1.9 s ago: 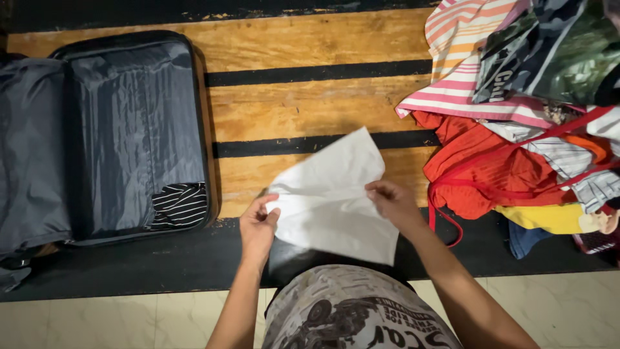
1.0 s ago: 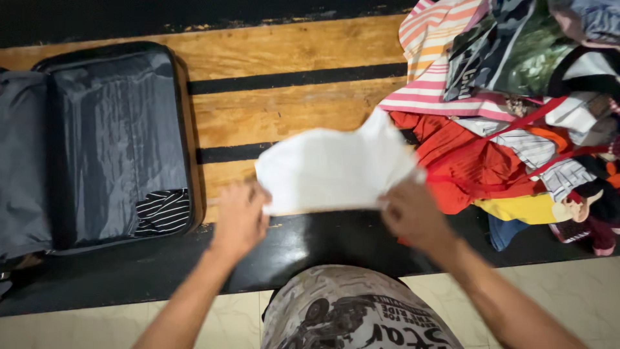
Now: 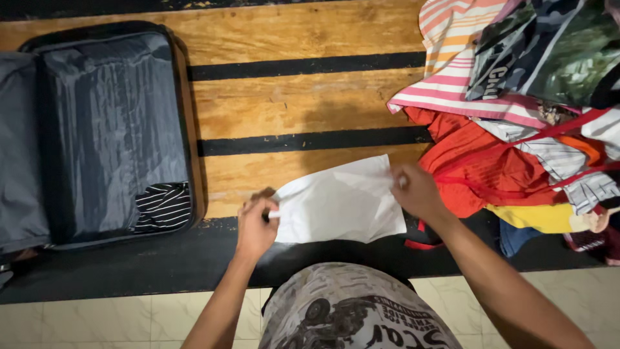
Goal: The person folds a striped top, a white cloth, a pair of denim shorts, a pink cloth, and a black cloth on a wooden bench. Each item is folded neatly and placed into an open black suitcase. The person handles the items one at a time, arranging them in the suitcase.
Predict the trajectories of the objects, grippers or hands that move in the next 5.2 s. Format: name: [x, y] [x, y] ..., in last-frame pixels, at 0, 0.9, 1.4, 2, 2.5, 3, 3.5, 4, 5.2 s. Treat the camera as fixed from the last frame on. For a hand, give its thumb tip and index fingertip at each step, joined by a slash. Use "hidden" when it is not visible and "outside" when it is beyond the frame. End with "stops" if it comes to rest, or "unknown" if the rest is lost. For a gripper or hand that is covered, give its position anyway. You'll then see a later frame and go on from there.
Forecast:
white cloth: [337, 204] [336, 204] [325, 196] [299, 197] [297, 196] [314, 200] [316, 199] [313, 201] [303, 197]
left hand: [275, 213]/[274, 208] [274, 204]/[263, 190] [346, 218]/[353, 212] [326, 207]/[332, 199] [321, 218]/[325, 208] [341, 156]/[352, 148] [334, 150]/[340, 146] [342, 147]/[347, 143] [321, 208]/[316, 209]
right hand: [394, 184]/[396, 178] [388, 166]/[398, 157] [393, 193]/[400, 188] [361, 214]/[365, 215] [361, 221]/[367, 221] [361, 228]/[367, 223] [361, 234]/[366, 232] [359, 229]/[366, 226] [364, 211]/[371, 194]

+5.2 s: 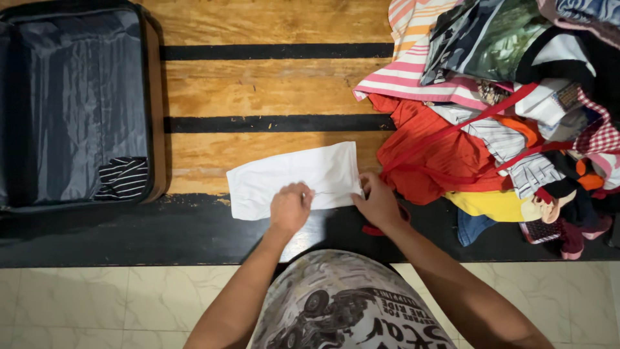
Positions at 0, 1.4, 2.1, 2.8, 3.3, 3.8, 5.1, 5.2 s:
white cloth: [294, 179] [325, 178] [321, 178] [320, 180] [322, 179] stops
left hand: [311, 193]/[306, 194] [315, 154]/[317, 153] [307, 180]/[314, 160] [266, 193]/[247, 181] [273, 193]/[249, 177] [271, 191]/[248, 164] [271, 193]/[262, 180] [272, 194]/[264, 182]
right hand: [353, 196]/[360, 180] [352, 211]/[349, 206] [348, 214]/[346, 207] [343, 213]/[339, 204] [318, 210]/[312, 182] [319, 214]/[310, 185] stops

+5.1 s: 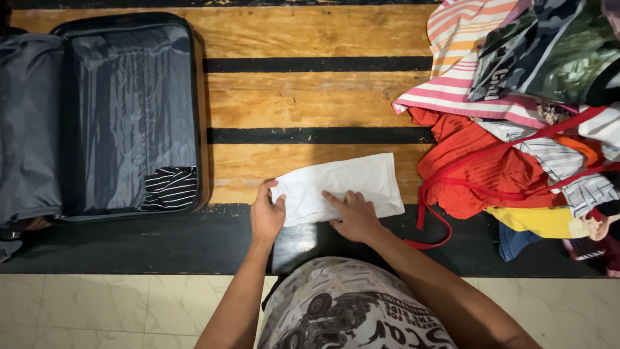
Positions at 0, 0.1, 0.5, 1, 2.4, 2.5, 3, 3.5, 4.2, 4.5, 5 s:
white cloth: [337, 189] [338, 189] [341, 189] [340, 187] [347, 191] [348, 191] [352, 175] [341, 184] [300, 202] [204, 197] [155, 206]
left hand: [285, 198]/[276, 185] [286, 199]/[278, 187] [288, 193]/[276, 183] [287, 189]/[268, 167] [310, 220]/[333, 204] [304, 219]/[332, 203] [331, 181]/[324, 178] [324, 182]/[304, 171] [300, 200]/[295, 185] [207, 186]/[214, 170] [165, 188]/[188, 183]
right hand: [333, 224]/[325, 194] [334, 224]/[325, 193] [334, 224]/[325, 193] [328, 215]/[327, 189] [373, 231]/[361, 202] [372, 226]/[360, 202] [372, 186]/[376, 187] [360, 180]/[367, 178] [328, 185]/[324, 163] [254, 182]/[260, 165] [247, 214]/[236, 202]

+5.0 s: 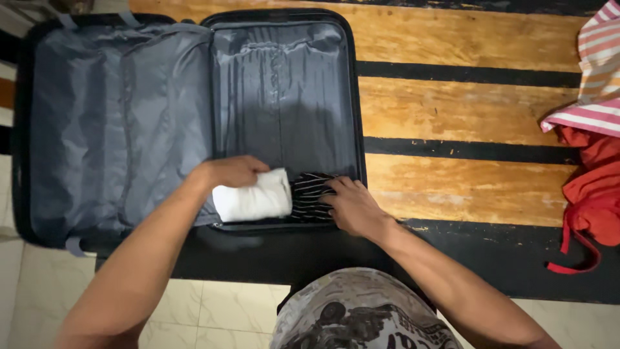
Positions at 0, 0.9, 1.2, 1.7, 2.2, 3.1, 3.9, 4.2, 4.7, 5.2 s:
white cloth: [253, 198] [255, 190] [242, 193] [217, 191] stops
light blue denim shorts: outside outside outside outside outside outside [579, 131] [491, 135] [435, 154] [418, 185]
left hand: [252, 179]/[270, 175] [275, 194]/[267, 173] [268, 186]/[258, 164] [414, 189]/[422, 167] [605, 166]/outside outside [495, 72]/[493, 64] [394, 151]/[412, 135] [377, 196]/[362, 187] [362, 194]/[353, 187]
right hand: [332, 213]/[321, 200] [326, 204]/[320, 193] [370, 197]/[366, 185] [502, 223]/[504, 210] [564, 279]/[567, 263] outside outside [491, 209]/[459, 225] [464, 215]/[469, 199] [477, 194]/[479, 191]

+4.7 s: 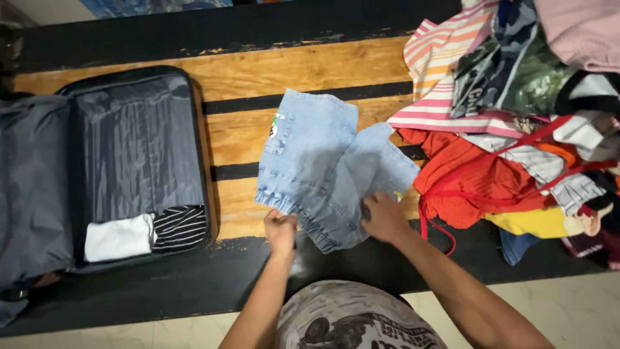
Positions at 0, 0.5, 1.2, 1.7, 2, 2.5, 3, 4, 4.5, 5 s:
light blue denim shorts: [329, 170] [327, 200] [337, 199] [336, 199] [330, 200] [332, 172] [329, 212] [336, 216] [329, 208] [320, 211]
left hand: [293, 216]/[279, 210] [278, 217]/[270, 211] [292, 218]/[280, 220] [295, 211]/[281, 207] [273, 205]/[263, 181] [267, 221]/[265, 198] [260, 239]/[256, 214] [268, 229]/[264, 216] [314, 226]/[311, 198] [343, 253]/[352, 233]
right hand: [363, 220]/[366, 204] [371, 199]/[373, 196] [368, 182]/[378, 182] [371, 183]/[383, 181] [388, 186]/[385, 168] [399, 212]/[402, 201] [376, 196]/[377, 191] [382, 163]/[382, 161] [380, 197]/[388, 181] [382, 234]/[392, 207]

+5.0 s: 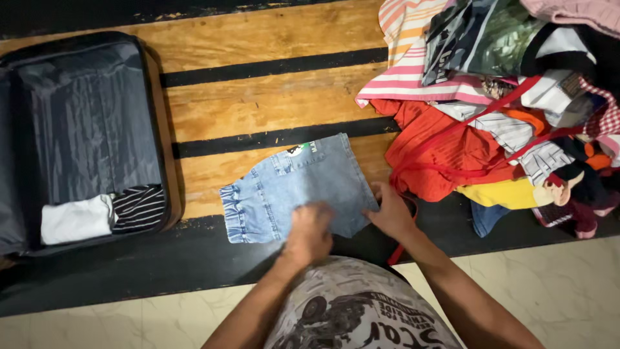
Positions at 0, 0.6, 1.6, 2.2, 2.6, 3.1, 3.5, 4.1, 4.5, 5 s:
light blue denim shorts: [300, 192] [281, 186] [312, 193] [325, 187] [330, 183] [319, 198] [320, 181] [319, 186] [299, 212] [270, 235]
left hand: [324, 233]/[333, 213] [305, 197]/[301, 187] [263, 212]/[254, 202] [310, 206]/[290, 181] [301, 184]/[308, 160] [291, 255]/[297, 209] [286, 205]/[302, 188] [287, 182]/[277, 185] [276, 220]/[252, 185] [267, 249]/[268, 217]
right hand: [364, 212]/[374, 185] [343, 189]/[345, 176] [307, 236]/[300, 199] [343, 214]/[342, 187] [333, 235]/[321, 197] [364, 239]/[333, 210] [350, 204]/[342, 191] [339, 170]/[346, 167] [314, 203]/[313, 194] [275, 220]/[283, 206]

